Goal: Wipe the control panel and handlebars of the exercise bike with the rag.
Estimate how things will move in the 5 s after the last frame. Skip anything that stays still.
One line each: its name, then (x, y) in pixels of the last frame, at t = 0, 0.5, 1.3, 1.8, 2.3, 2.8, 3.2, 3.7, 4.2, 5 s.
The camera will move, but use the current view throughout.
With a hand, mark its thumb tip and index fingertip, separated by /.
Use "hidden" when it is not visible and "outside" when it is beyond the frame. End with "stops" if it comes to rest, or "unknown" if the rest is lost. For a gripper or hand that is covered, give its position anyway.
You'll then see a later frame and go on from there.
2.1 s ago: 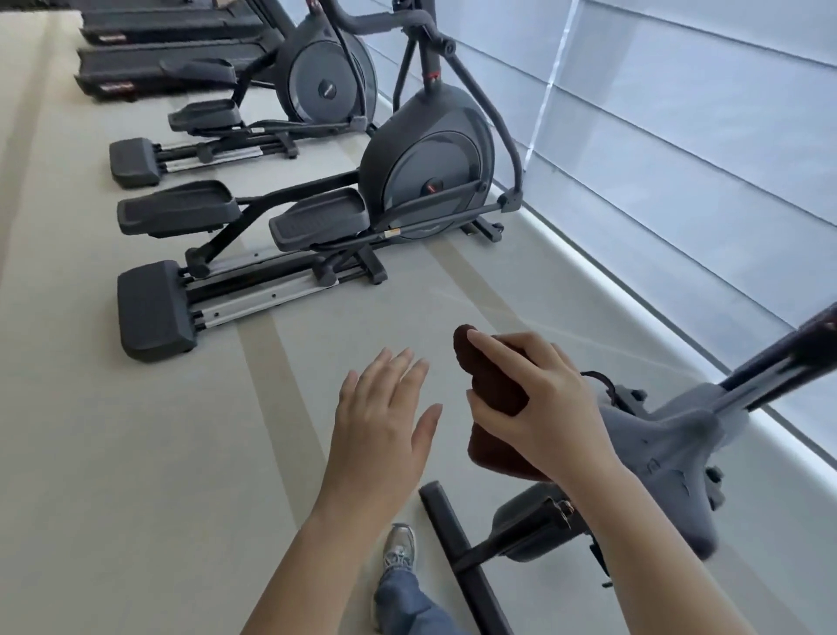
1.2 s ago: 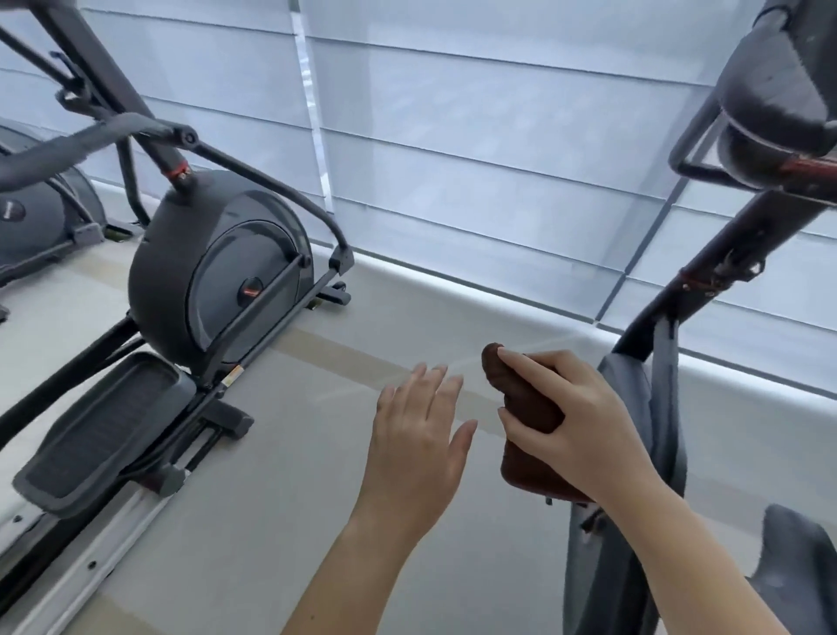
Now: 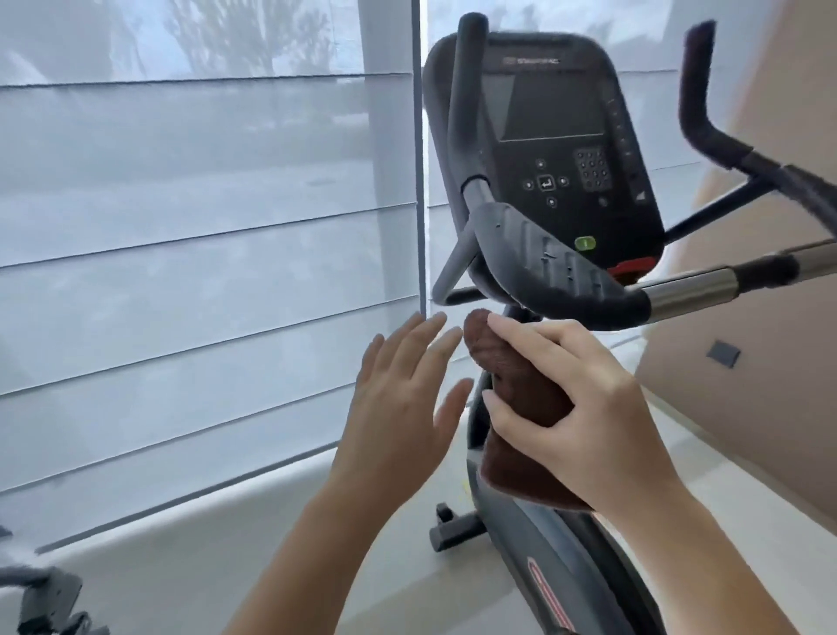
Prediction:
brown rag: (527, 408) (670, 285) (577, 260) (585, 272) (576, 227) (566, 248) (583, 237) (635, 289) (573, 271) (494, 229)
left hand: (467, 377)/(454, 330) (535, 301)/(524, 249) (527, 292)/(506, 232) (528, 294)/(507, 229) (530, 292)/(507, 226) (528, 291)/(507, 224) (530, 296)/(506, 228) (530, 302)/(505, 232) (483, 261)/(485, 202) (481, 261)/(488, 202)
right hand: (488, 389)/(491, 312) (644, 260)/(668, 195) (544, 245)/(532, 198) (551, 261)/(531, 222) (547, 216)/(528, 171) (527, 234)/(509, 192) (546, 219)/(532, 177) (594, 280)/(565, 240) (542, 268)/(527, 224) (475, 227)/(477, 189)

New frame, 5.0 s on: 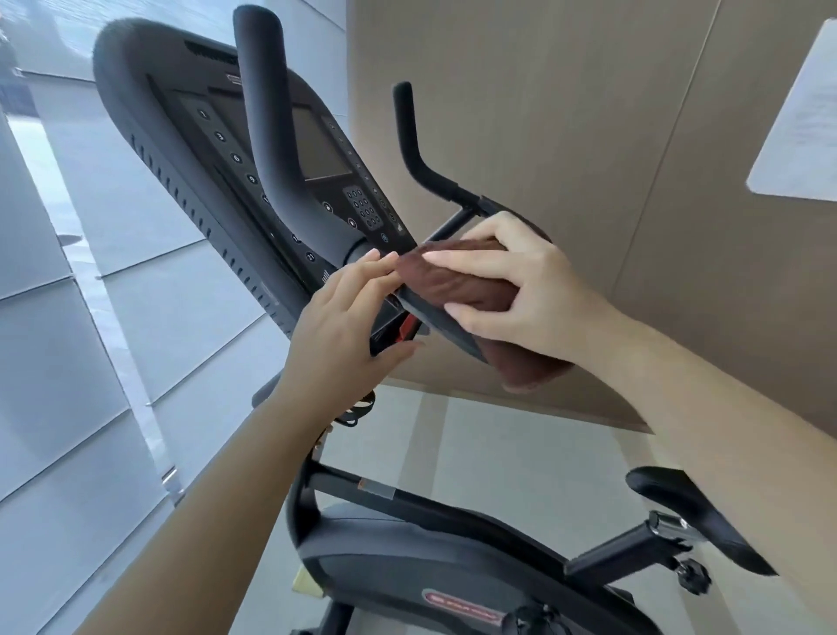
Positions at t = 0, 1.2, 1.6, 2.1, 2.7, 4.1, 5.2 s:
brown rag: (487, 308) (569, 364) (536, 355) (580, 353) (561, 377) (565, 331) (428, 252)
left hand: (418, 345)/(399, 271) (430, 353)/(406, 275) (458, 359)/(412, 282) (456, 355)/(410, 280) (443, 347)/(410, 282) (434, 348)/(413, 288) (339, 283)/(329, 233)
right hand: (447, 311)/(426, 261) (563, 326)/(588, 293) (530, 323)/(537, 292) (575, 321)/(579, 291) (586, 359)/(614, 348) (550, 289)/(536, 245) (397, 197)/(380, 181)

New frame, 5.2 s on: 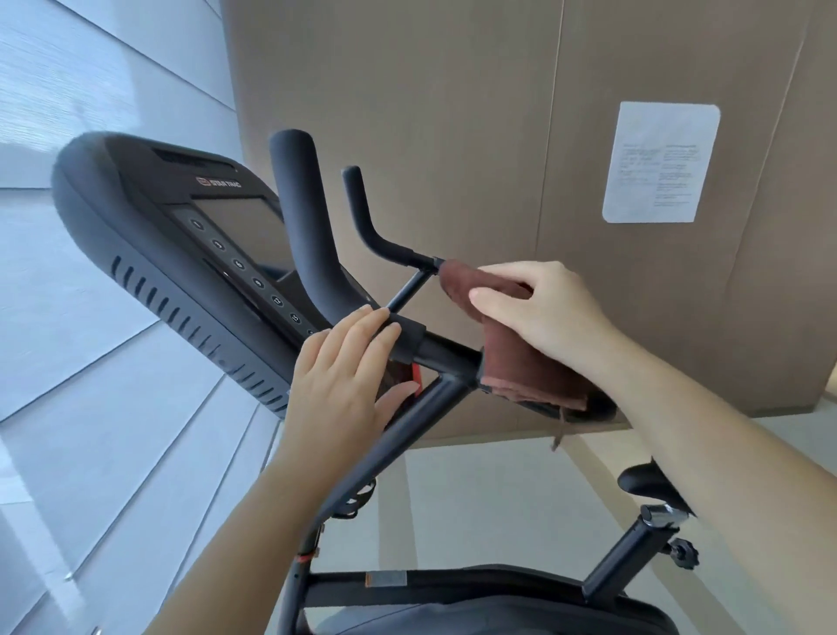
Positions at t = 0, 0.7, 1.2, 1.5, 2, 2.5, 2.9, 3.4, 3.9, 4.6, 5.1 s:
brown rag: (515, 336) (487, 369) (389, 223) (413, 329) (351, 251) (423, 293) (432, 307) (443, 314) (372, 221) (452, 298) (411, 272)
left hand: (410, 379)/(388, 331) (393, 363)/(375, 320) (364, 334)/(315, 271) (353, 342)/(303, 252) (356, 348)/(307, 253) (364, 325)/(305, 240) (392, 335)/(319, 245) (401, 330)/(327, 245) (394, 335)/(348, 239) (392, 330)/(332, 243) (389, 329)/(313, 252)
right hand: (471, 292)/(454, 280) (443, 351)/(425, 310) (375, 202)/(368, 140) (383, 322)/(332, 283) (318, 264)/(303, 185) (396, 296)/(354, 253) (386, 307)/(363, 262) (411, 319)/(381, 286) (356, 193)/(360, 143) (411, 300)/(392, 259) (367, 271)/(334, 214)

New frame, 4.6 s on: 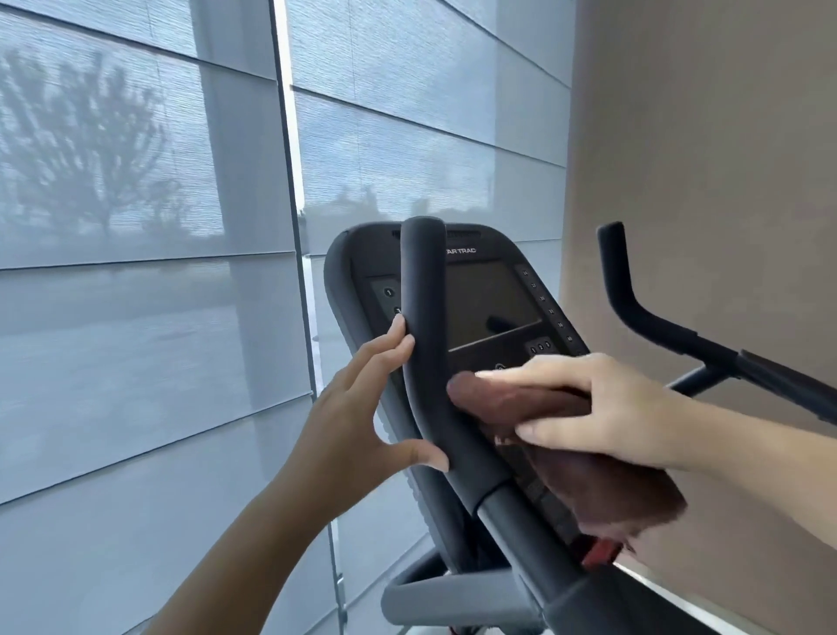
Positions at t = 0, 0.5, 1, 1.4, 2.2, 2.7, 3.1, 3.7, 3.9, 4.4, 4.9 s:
brown rag: (569, 452) (468, 399) (417, 482) (419, 332) (397, 300) (407, 395) (444, 562) outside outside outside outside
left hand: (456, 460)/(424, 336) (452, 458)/(419, 340) (392, 443)/(412, 353) (399, 395)/(420, 363) (407, 386)/(421, 366) (410, 390)/(417, 369) (386, 419)/(404, 383) (445, 440)/(439, 372) (466, 506)/(471, 428) (496, 543)/(503, 474) (515, 612)/(508, 485)
right hand: (511, 429)/(467, 371) (425, 380)/(395, 311) (410, 471)/(372, 395) (410, 309)/(404, 243) (390, 280)/(382, 220) (403, 389)/(388, 333) (465, 509)/(414, 427) (580, 607)/(524, 506) (564, 547)/(536, 464) outside/(544, 528) outside

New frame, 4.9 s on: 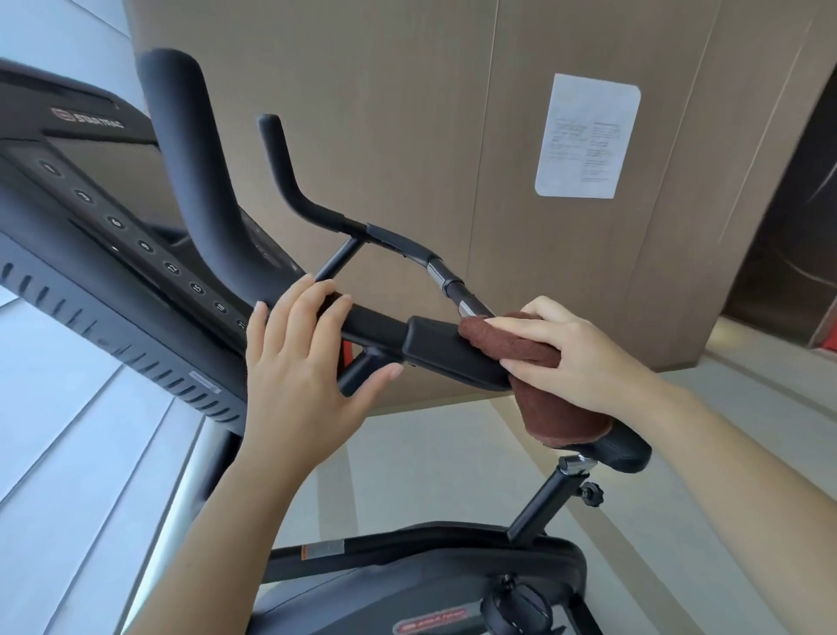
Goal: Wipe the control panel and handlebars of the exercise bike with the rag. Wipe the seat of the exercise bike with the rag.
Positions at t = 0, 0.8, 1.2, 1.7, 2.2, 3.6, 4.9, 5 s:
brown rag: (543, 376) (677, 471) (753, 514) (739, 481) (694, 452) (608, 404) (616, 405) (629, 412)
left hand: (394, 356)/(345, 305) (595, 445)/(586, 414) (655, 504)/(652, 470) (659, 471)/(654, 445) (622, 450)/(601, 424) (620, 432)/(580, 420) stops
right hand: (501, 358)/(476, 319) (646, 456)/(628, 408) (719, 492)/(706, 445) (712, 461)/(705, 431) (672, 440)/(665, 419) (593, 397)/(583, 390) (601, 392)/(593, 389) (617, 398)/(611, 394)

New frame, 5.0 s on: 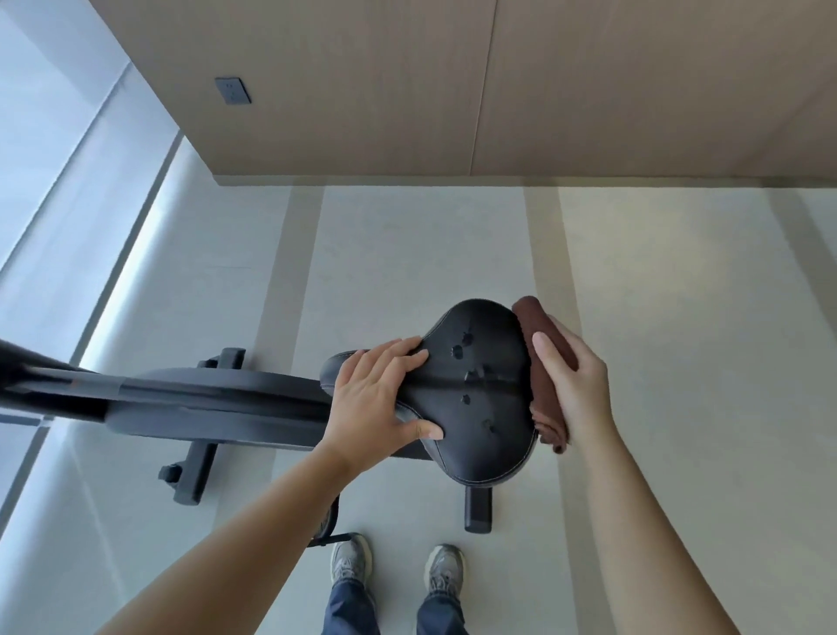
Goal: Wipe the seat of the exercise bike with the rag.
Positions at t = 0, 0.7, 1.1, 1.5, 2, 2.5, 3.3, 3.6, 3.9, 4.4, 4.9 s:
brown rag: (543, 371) (485, 358) (473, 357) (457, 401) (346, 371) (439, 417) (481, 368) (492, 430) (472, 361) (470, 358) (494, 352)
left hand: (453, 427)/(424, 353) (447, 433)/(412, 339) (399, 408)/(375, 344) (384, 404)/(363, 344) (310, 414)/(286, 377) (309, 449)/(278, 403) (401, 413)/(369, 357) (414, 408)/(380, 353) (416, 407)/(379, 353) stops
right hand: (535, 333)/(537, 314) (450, 349)/(455, 321) (432, 338)/(433, 311) (414, 403)/(408, 372) (287, 364)/(284, 339) (401, 431)/(386, 400) (440, 352)/(435, 318) (452, 421)/(449, 388) (427, 344)/(432, 314) (418, 333)/(425, 300) (473, 322)/(483, 290)

